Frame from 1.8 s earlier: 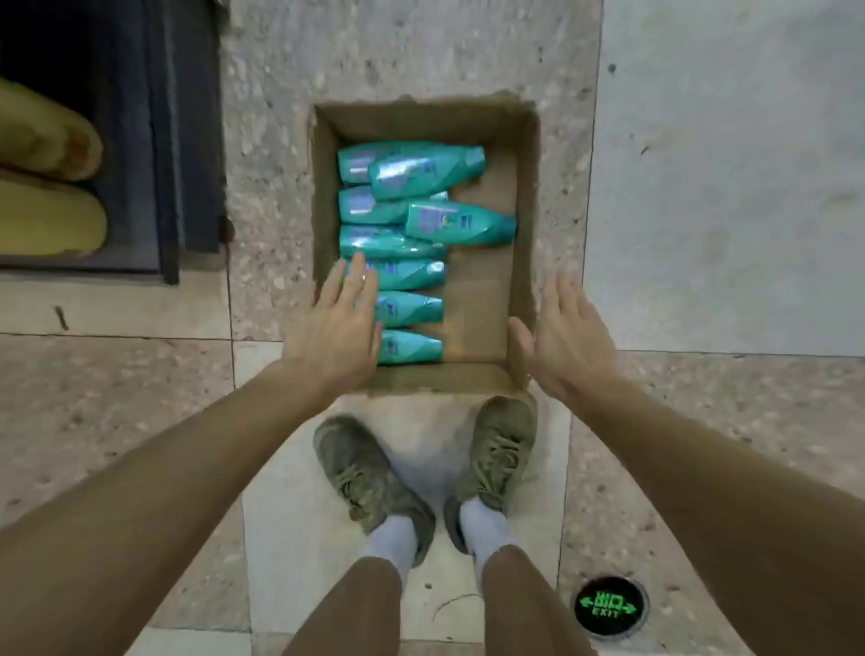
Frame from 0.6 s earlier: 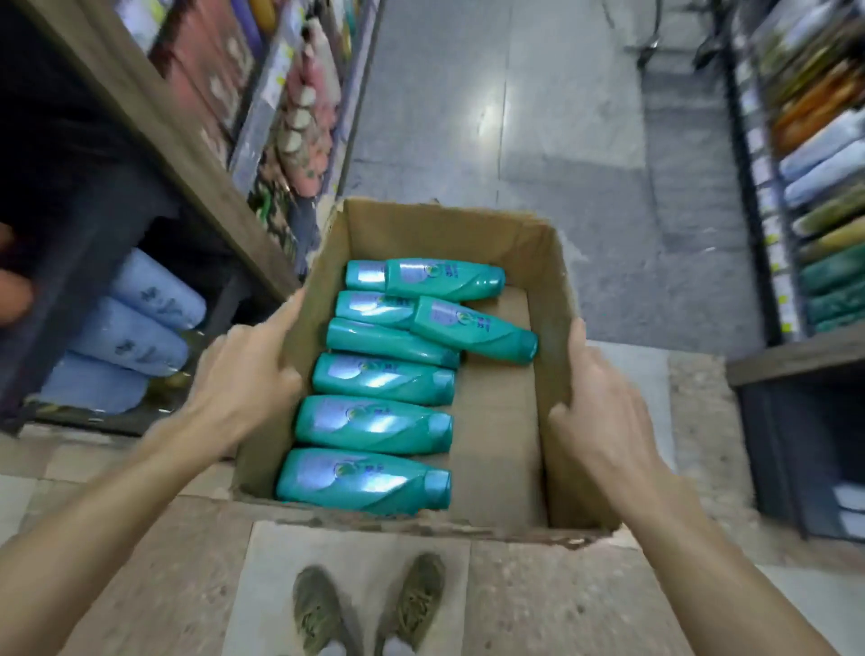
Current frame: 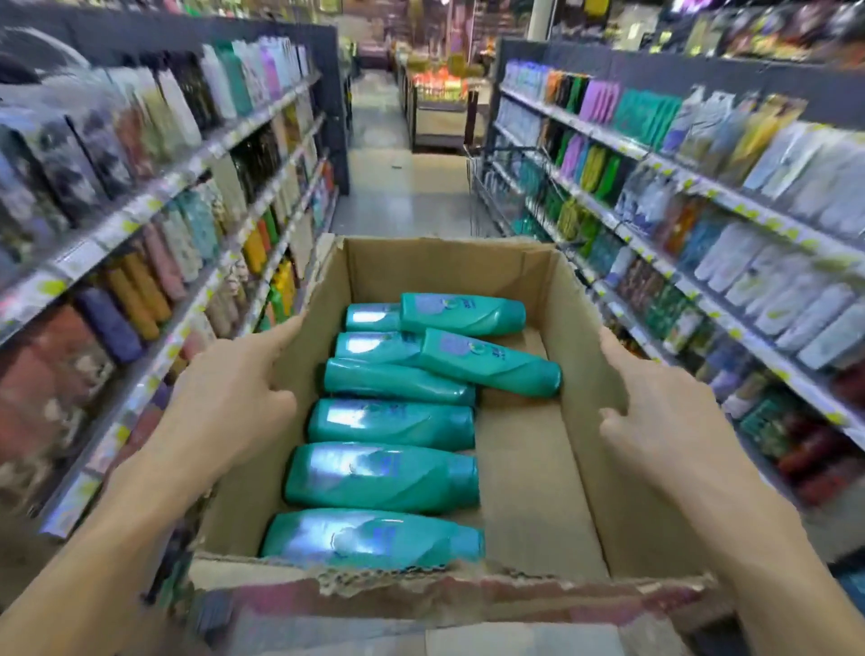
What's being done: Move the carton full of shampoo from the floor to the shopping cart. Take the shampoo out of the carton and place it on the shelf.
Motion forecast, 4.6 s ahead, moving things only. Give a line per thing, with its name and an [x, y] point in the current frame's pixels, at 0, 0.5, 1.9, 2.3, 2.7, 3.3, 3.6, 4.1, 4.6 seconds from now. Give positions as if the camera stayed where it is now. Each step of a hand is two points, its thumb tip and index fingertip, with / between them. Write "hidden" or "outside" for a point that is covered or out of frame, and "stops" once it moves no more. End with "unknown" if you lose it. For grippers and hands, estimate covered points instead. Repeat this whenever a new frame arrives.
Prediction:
open cardboard carton: [449, 426] [498, 241] [526, 133] [528, 135] [527, 152] [519, 210] [516, 230] [517, 240] [518, 241]
teal shampoo bottle: [462, 314] [508, 194] [533, 119] [532, 122] [527, 139] [511, 196] [510, 216] [513, 225] [511, 239]
teal shampoo bottle: [489, 364] [521, 217] [536, 127] [536, 129] [532, 147] [520, 203] [518, 223] [519, 233] [515, 249]
teal shampoo bottle: [392, 319] [469, 187] [516, 109] [519, 113] [514, 131] [501, 196] [499, 217] [501, 228] [494, 239]
teal shampoo bottle: [392, 350] [470, 199] [515, 114] [518, 119] [514, 142] [502, 210] [500, 231] [501, 242] [496, 252]
teal shampoo bottle: [399, 383] [469, 221] [514, 128] [517, 133] [515, 155] [507, 218] [505, 239] [506, 250] [502, 251]
teal shampoo bottle: [392, 423] [467, 233] [512, 132] [515, 136] [515, 159] [510, 222] [508, 243] [511, 255] [508, 256]
teal shampoo bottle: [381, 477] [463, 250] [511, 135] [515, 139] [516, 162] [516, 224] [514, 246] [517, 258] [513, 260]
teal shampoo bottle: [372, 541] [460, 257] [509, 138] [514, 143] [516, 168] [522, 230] [520, 252] [523, 265] [523, 267]
left hand: [286, 394]/[315, 303] [411, 207]/[429, 170] [492, 118]/[502, 109] [496, 124]/[503, 116] [500, 150]/[505, 137] [503, 215]/[496, 202] [502, 234]/[494, 222] [511, 238]/[503, 238] [510, 234]/[510, 235]
right hand: [596, 402]/[597, 306] [581, 227]/[582, 185] [561, 131]/[563, 113] [559, 133]/[560, 118] [555, 154]/[555, 141] [544, 209]/[537, 200] [540, 229]/[535, 221] [536, 241]/[537, 235] [513, 247]/[516, 249]

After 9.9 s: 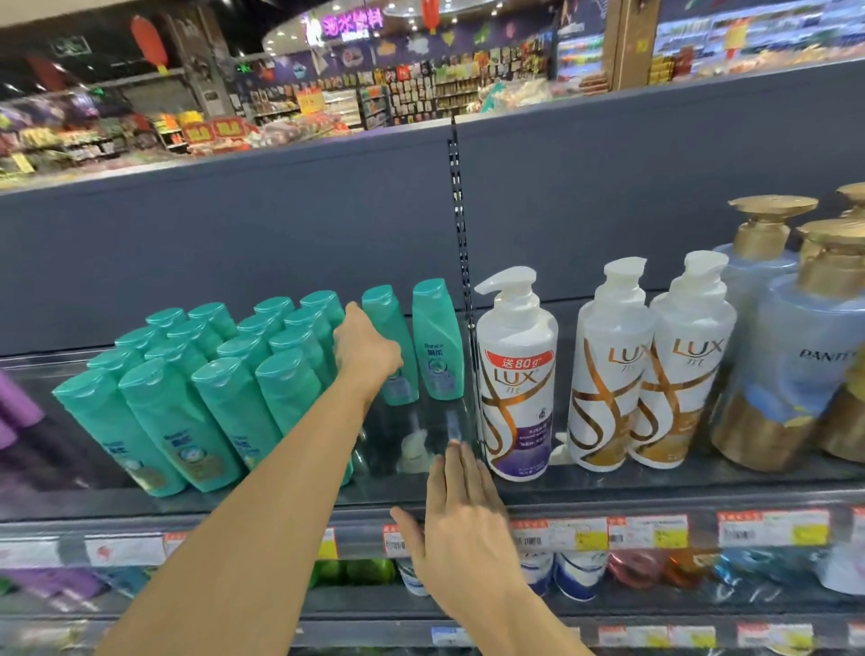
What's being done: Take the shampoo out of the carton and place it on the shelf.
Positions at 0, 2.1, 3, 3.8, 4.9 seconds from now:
teal shampoo bottle: [391, 345] hidden hidden [375, 353] [375, 353]
teal shampoo bottle: hidden outside outside outside [74, 622]
teal shampoo bottle: hidden outside outside outside [432, 363]
left hand: [394, 362]/[362, 317] outside outside outside outside/[89, 535]
right hand: [402, 514]/[451, 474] outside outside outside/[223, 635] [431, 386]/[466, 347]

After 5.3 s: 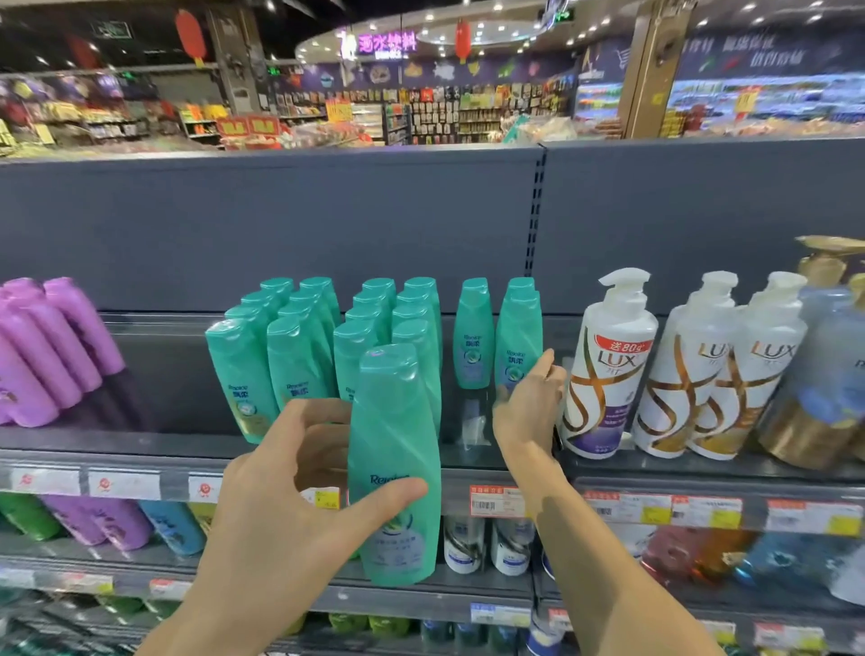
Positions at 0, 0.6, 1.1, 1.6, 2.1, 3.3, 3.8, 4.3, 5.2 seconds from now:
teal shampoo bottle: [395, 464] [435, 415] [499, 321] [487, 355] [486, 348] hidden hidden hidden [473, 344]
teal shampoo bottle: outside outside outside outside outside outside outside outside [309, 619]
left hand: [425, 513]/[375, 420] [465, 459]/[398, 306] [510, 324]/[508, 247] [484, 365]/[490, 308] [474, 355]/[481, 308] outside unknown
right hand: [500, 393]/[550, 350] [490, 401]/[556, 370] [487, 461]/[522, 421] [487, 463]/[523, 423] [486, 461]/[522, 426] outside unknown

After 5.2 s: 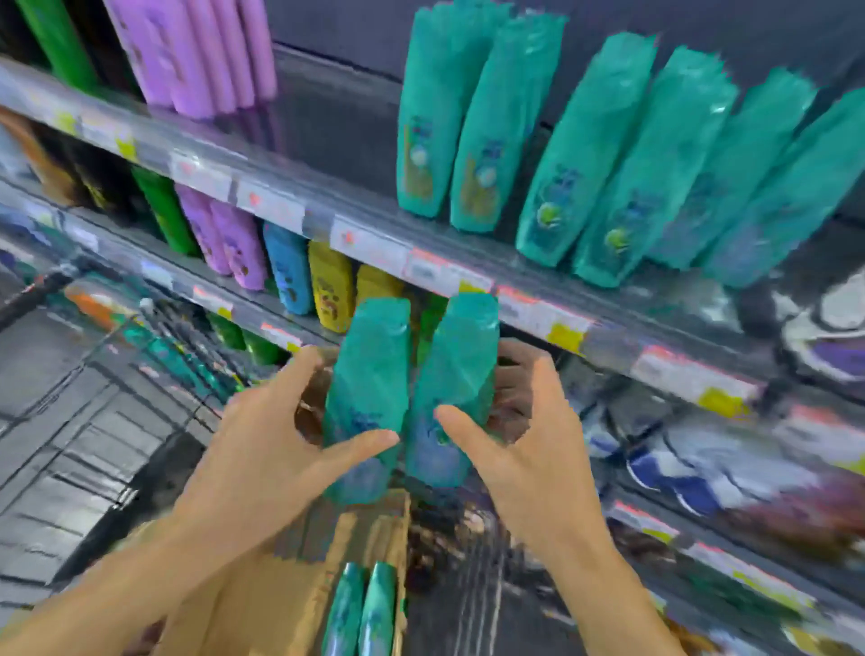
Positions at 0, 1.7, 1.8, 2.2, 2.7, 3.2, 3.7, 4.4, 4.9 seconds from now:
teal shampoo bottle: [366, 402] hidden [743, 259] [821, 152] [732, 218] [721, 207] [712, 198] stops
teal shampoo bottle: [453, 390] [790, 222] stops
right hand: [441, 409]/[479, 350] [757, 268]/[836, 251] [726, 298]/[789, 281] [704, 357]/[738, 323] [696, 371]/[728, 343] [703, 368]/[729, 342] [704, 368]/[727, 341] [705, 366]/[727, 339] [609, 420]/[639, 365]

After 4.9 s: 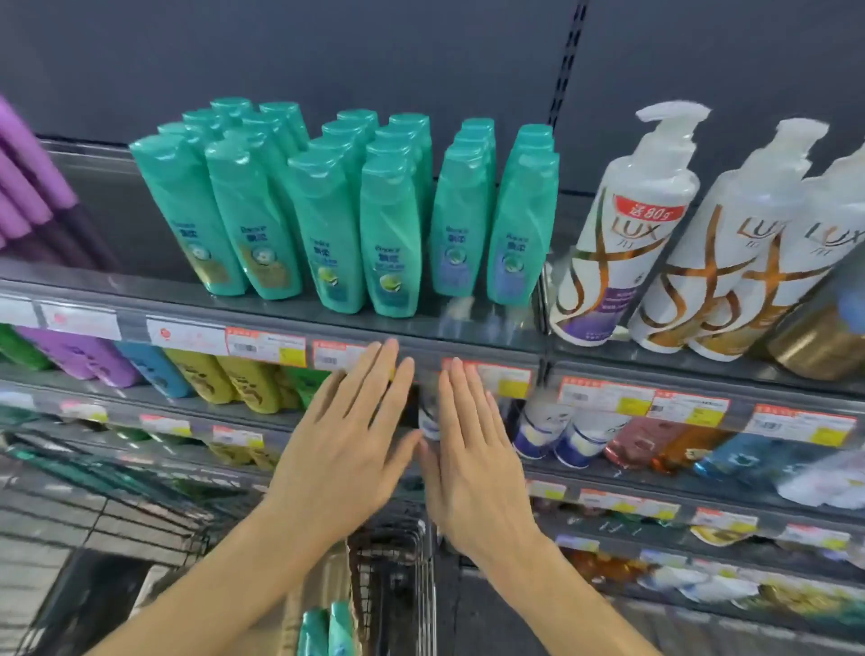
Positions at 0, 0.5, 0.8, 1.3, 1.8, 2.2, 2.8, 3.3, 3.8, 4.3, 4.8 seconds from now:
teal shampoo bottle: [314, 633] [314, 633] [314, 633] outside [239, 613] [207, 512] [409, 210] [409, 234] [470, 245] [457, 253] [467, 247]
teal shampoo bottle: [341, 630] [331, 635] [329, 637] [318, 653] [261, 596] [222, 516] [532, 247] [541, 245] [547, 249] [536, 247] [537, 244]
left hand: [414, 427]/[399, 359] [232, 625]/[209, 600] outside/[278, 643] outside/[285, 639] [257, 637]/[234, 612] [262, 548]/[205, 488] [470, 292]/[378, 161] [460, 306]/[381, 174] [495, 302]/[442, 195] [492, 304]/[431, 210] [500, 293]/[445, 208]
right hand: [423, 431]/[445, 374] [260, 651]/[284, 599] outside/[345, 638] [324, 655]/[339, 615] [275, 603]/[290, 558] [279, 514]/[300, 451] [506, 263]/[556, 198] [523, 264]/[574, 222] [510, 315]/[565, 267] [521, 324]/[572, 275] [502, 334]/[552, 290]

